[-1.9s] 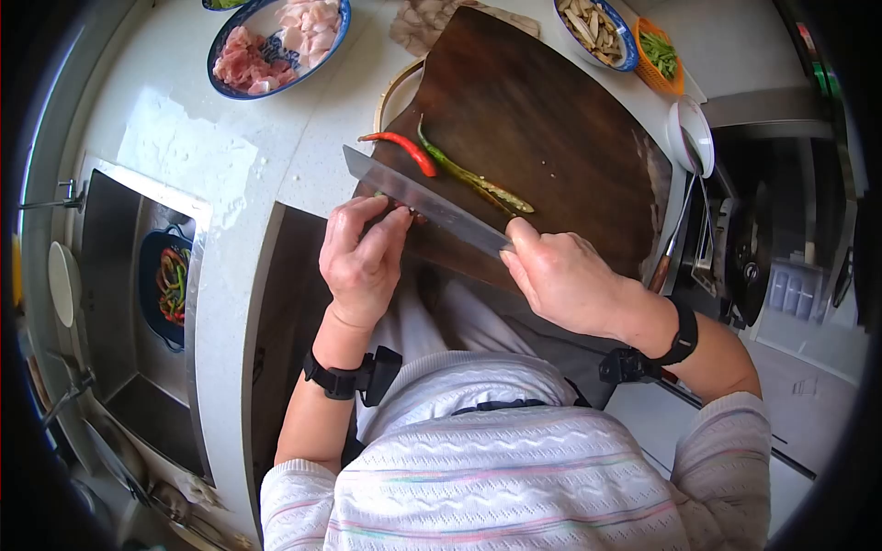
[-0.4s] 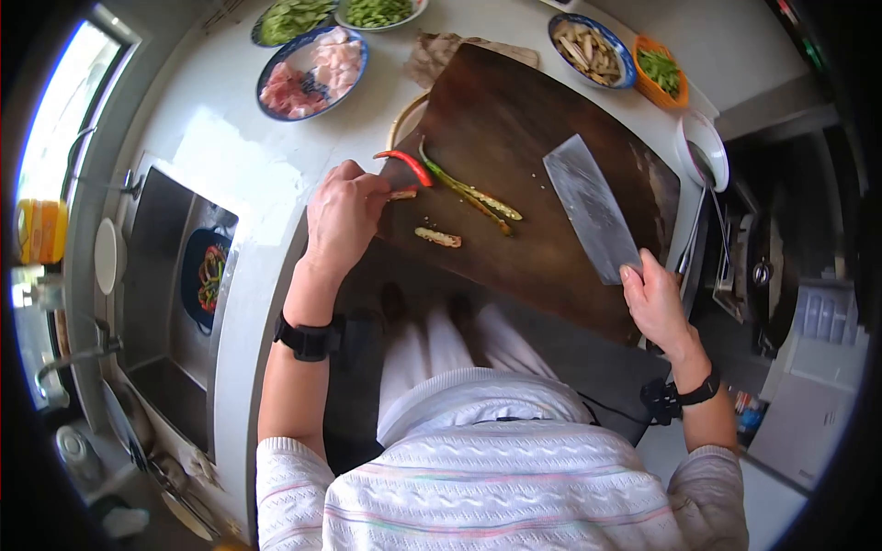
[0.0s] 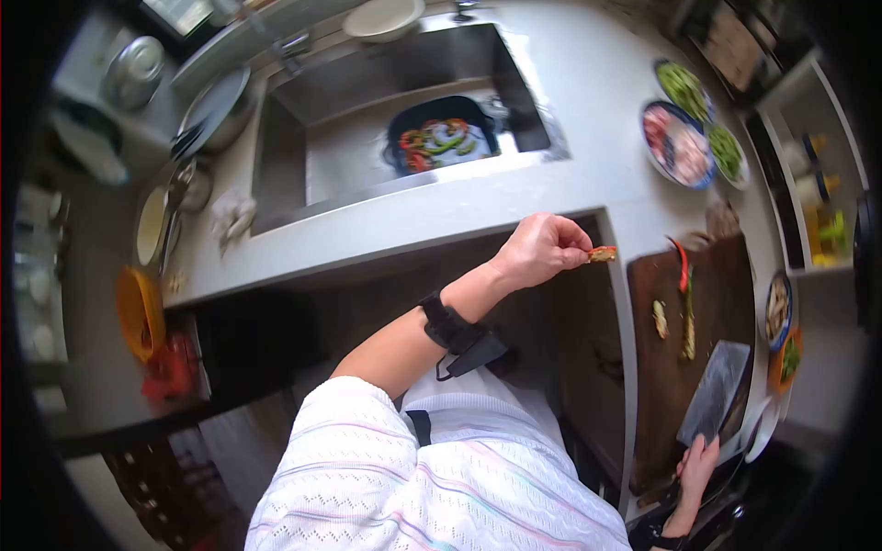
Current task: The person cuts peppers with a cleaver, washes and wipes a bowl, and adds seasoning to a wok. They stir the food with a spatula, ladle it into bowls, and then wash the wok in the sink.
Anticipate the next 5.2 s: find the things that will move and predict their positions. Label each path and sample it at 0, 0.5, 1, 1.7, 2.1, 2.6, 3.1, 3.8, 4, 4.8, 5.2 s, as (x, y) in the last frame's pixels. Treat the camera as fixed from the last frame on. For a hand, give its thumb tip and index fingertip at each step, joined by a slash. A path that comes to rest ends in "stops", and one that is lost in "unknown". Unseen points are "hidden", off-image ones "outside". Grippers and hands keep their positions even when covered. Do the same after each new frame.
steel cleaver with black handle: (712, 399) (716, 402) (720, 405) (708, 407) (707, 405) (707, 407) (706, 406) (706, 399) (707, 397) (694, 369) (688, 364)
red chili pepper: (684, 264) (684, 264) (684, 264) (684, 264) (684, 264) (684, 264) (684, 264) (685, 300) (679, 340) (675, 344) (672, 346)
short green pepper piece: (660, 320) (660, 320) (660, 320) (661, 327) (660, 329) (659, 331) (675, 340) (693, 350) (693, 350) hidden hidden

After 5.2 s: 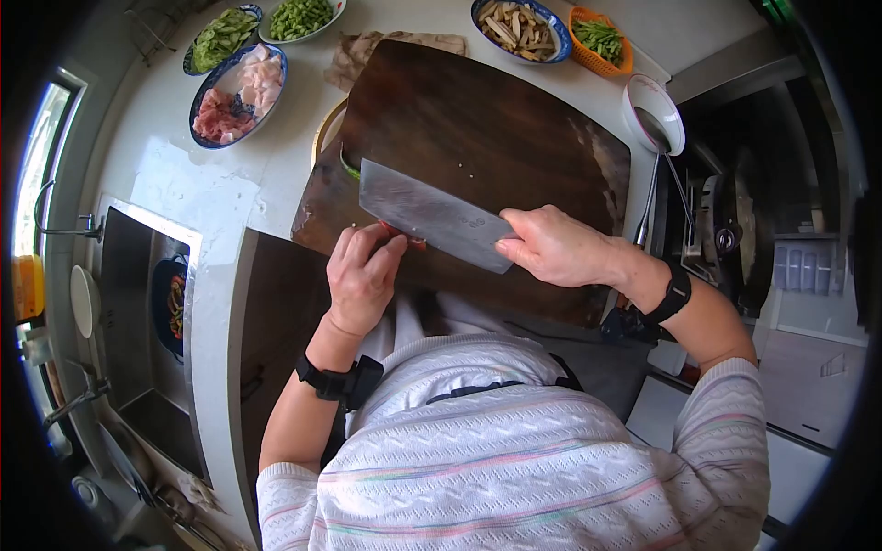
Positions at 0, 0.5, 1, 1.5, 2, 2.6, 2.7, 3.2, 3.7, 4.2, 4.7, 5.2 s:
steel cleaver with black handle: (441, 219) (428, 221) (522, 160) (520, 167) (520, 167) hidden hidden hidden hidden hidden hidden hidden
red chili pepper: (401, 236) (405, 240) (402, 217) (408, 219) (408, 219) hidden hidden hidden hidden hidden hidden hidden
cream enamel bowl with floral pattern: hidden hidden hidden hidden hidden (195, 548) (195, 548) (202, 545) (141, 479) (125, 418) (130, 424) (131, 420)
left hand: (395, 245)/(402, 238) (392, 246)/(400, 239) (402, 240)/(408, 229) (303, 288)/(305, 278) (214, 374)/(211, 370) outside outside outside/(223, 550) (162, 511)/(158, 502) (137, 453)/(136, 439) stops
right hand: (501, 245)/(524, 243) (486, 253)/(507, 251) (559, 222)/(571, 208) (667, 267)/(667, 265) (640, 288)/(636, 284) (302, 331)/(305, 328) (230, 363)/(235, 359) (132, 440)/(129, 438) (72, 363)/(72, 371) (114, 380)/(115, 383) (203, 508)/(198, 512) (157, 413)/(158, 410)

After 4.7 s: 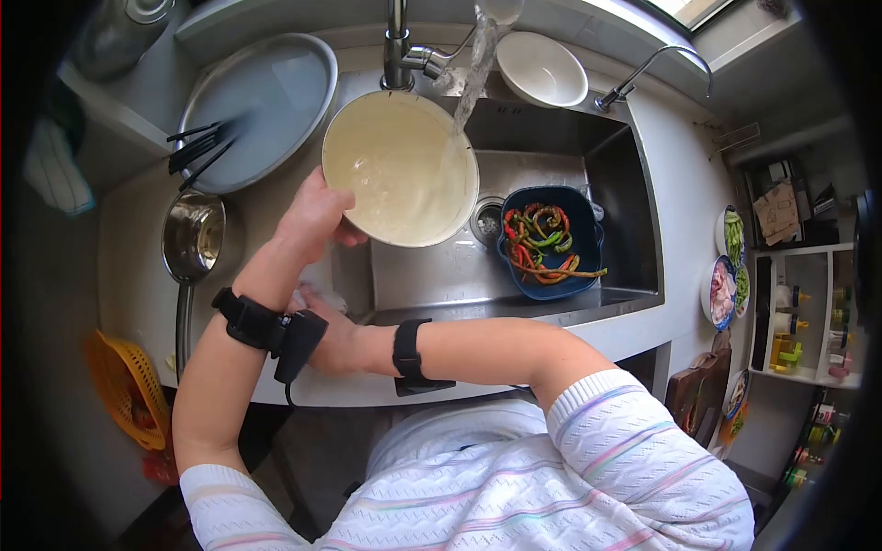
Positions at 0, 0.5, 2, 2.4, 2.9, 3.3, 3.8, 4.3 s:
cream enamel bowl with floral pattern: (400, 169) (416, 179) (446, 201) (450, 212) (442, 212) (436, 214) (446, 215) (434, 209)
gray scrubbing rag: hidden (606, 200) (472, 161) (472, 177) (489, 178) (483, 190) (479, 169) (446, 175)
left hand: (352, 198)/(357, 175) (366, 208)/(378, 191) (411, 243)/(412, 216) (408, 247)/(407, 220) (405, 232)/(401, 213) (419, 256)/(411, 229) (416, 254)/(407, 218) (413, 250)/(406, 222)
right hand: (290, 344)/(264, 330) (518, 284)/(506, 275) (488, 185)/(489, 181) (485, 184)/(483, 176) (493, 195)/(496, 195) (486, 202)/(492, 203) (485, 190)/(494, 186) (448, 198)/(451, 196)

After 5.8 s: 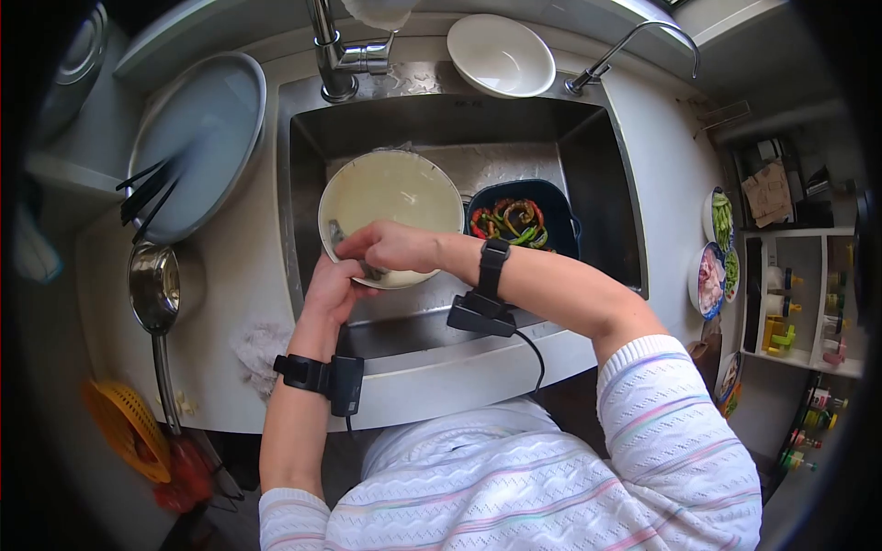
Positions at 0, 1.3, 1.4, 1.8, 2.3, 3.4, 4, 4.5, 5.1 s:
cream enamel bowl with floral pattern: (391, 215) (392, 195) (401, 182) (427, 190) (488, 305) (192, 368) (332, 358) (384, 387) (345, 322)
white dishcloth: (262, 353) (262, 353) (262, 353) (262, 353) (262, 353) (266, 370) (283, 245) (334, 239) (434, 266)
gray scrubbing rag: (353, 251) (536, 158) stops
left hand: (362, 272)/(364, 237) (341, 234)/(357, 174) (340, 224)/(371, 170) (379, 223)/(347, 164) (422, 320)/(408, 282) (160, 387)/(166, 366) (296, 337)/(309, 307) (343, 374)/(356, 342) (223, 316)/(245, 297)
right hand: (372, 262)/(340, 253) (586, 214)/(573, 201) (610, 263)/(601, 248) (614, 425)/(615, 413) (525, 431)/(521, 404) (283, 396)/(273, 385) (310, 328)/(302, 308) (369, 306)/(364, 272) (429, 257)/(405, 256)

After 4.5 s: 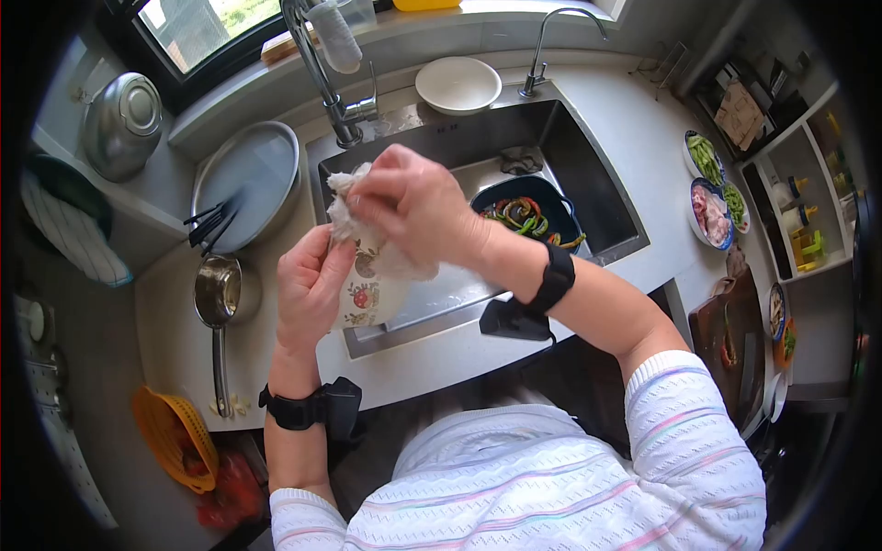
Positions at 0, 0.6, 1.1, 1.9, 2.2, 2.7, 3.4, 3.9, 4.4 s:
cream enamel bowl with floral pattern: (379, 262) (355, 232) (359, 211) (352, 229) (411, 228) (678, 305) (773, 337) (782, 362) (774, 402)
white dishcloth: (350, 201) (441, 246) (385, 301) (408, 194) (598, 218) (659, 229) stops
left hand: (349, 243)/(359, 230) (280, 224)/(294, 213) (301, 235)/(314, 217) (301, 257)/(316, 242) (321, 213)/(349, 204) (673, 331)/(675, 316) (771, 374)/(775, 368) (774, 392)/(779, 395) (763, 429)/(766, 432)
right hand: (362, 199)/(359, 184) (422, 219)/(407, 224) (393, 281)/(389, 267) (458, 201)/(450, 191) (623, 204)/(626, 199) (723, 443)/(723, 437) (741, 469)/(743, 465) (780, 495)/(791, 489) unknown

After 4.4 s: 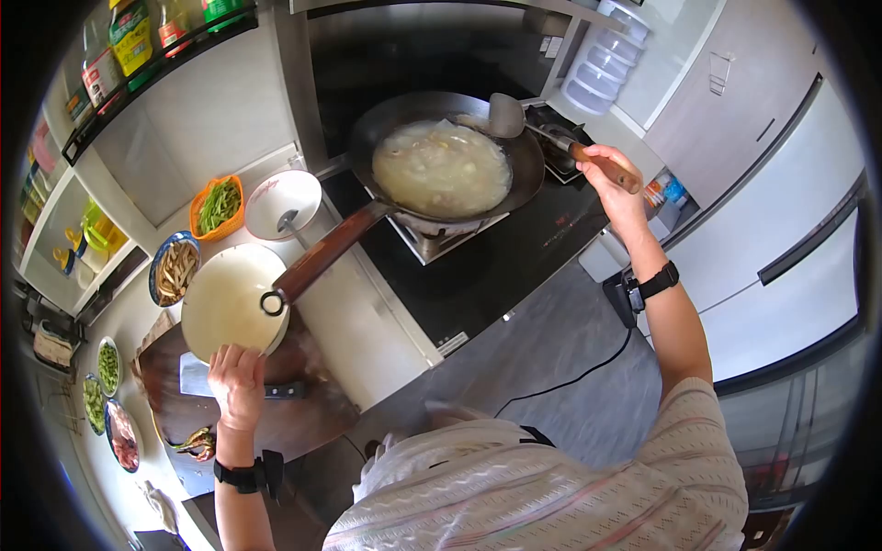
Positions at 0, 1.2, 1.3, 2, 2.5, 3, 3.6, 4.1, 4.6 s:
metal spatula with wooden handle: (562, 142) (535, 149) (532, 145) (469, 202) stops
steel ladle: (298, 234) (298, 234) (298, 234) (298, 234) (298, 234) (300, 236) (348, 322) (455, 218) (529, 150)
left hand: (258, 362)/(257, 358) (365, 338)/(369, 324) (379, 327)/(384, 313) (388, 329)/(393, 319) (362, 349)/(360, 332) (318, 255)/(324, 252) (363, 378)/(373, 377) (482, 382)/(486, 401) (425, 376)/(426, 367)
right hand: (586, 165)/(585, 154) (574, 179)/(571, 165) (568, 180)/(565, 165) (528, 203)/(501, 191) (514, 158)/(493, 151) (535, 177)/(517, 167) (519, 336)/(496, 322) (536, 344)/(534, 339) (543, 139)/(541, 141)

